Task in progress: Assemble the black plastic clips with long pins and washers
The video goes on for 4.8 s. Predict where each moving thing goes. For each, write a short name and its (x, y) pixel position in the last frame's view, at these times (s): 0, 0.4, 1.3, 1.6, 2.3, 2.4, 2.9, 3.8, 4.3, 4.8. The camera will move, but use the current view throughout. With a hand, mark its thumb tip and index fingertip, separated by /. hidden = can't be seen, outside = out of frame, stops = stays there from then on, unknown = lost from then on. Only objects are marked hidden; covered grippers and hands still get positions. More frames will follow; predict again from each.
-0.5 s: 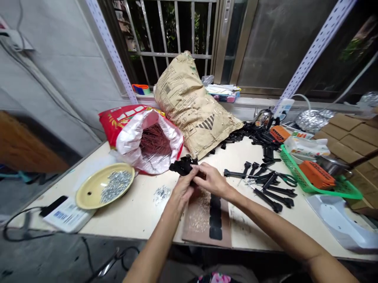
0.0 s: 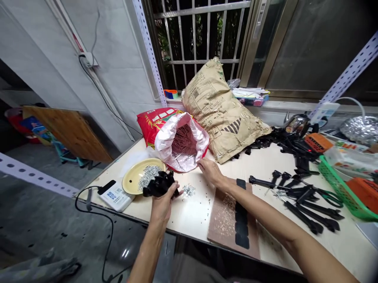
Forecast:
bunch of black plastic clips: (161, 186) (167, 184) (170, 187) (163, 190) (167, 192) (169, 191) (171, 195) (173, 189) (167, 191) (165, 187)
long thin metal pin: (178, 164) (178, 164) (190, 173) (187, 179) (191, 181) (191, 165) (180, 179) hidden hidden hidden
left hand: (178, 184)/(174, 181) (181, 183)/(178, 180) (183, 188)/(180, 184) (177, 190)/(173, 185) (180, 192)/(177, 188) (183, 193)/(179, 188) (184, 196)/(181, 189) (183, 193)/(180, 186) (180, 190)/(177, 185) (177, 187)/(173, 183)
right hand: (199, 166)/(198, 167) (186, 158)/(185, 160) (197, 168)/(200, 169) (193, 172)/(196, 173) (197, 174)/(194, 171) (193, 168)/(190, 158) (183, 180)/(180, 173) (182, 161)/(181, 153) (187, 153)/(187, 155) (186, 157)/(186, 157)

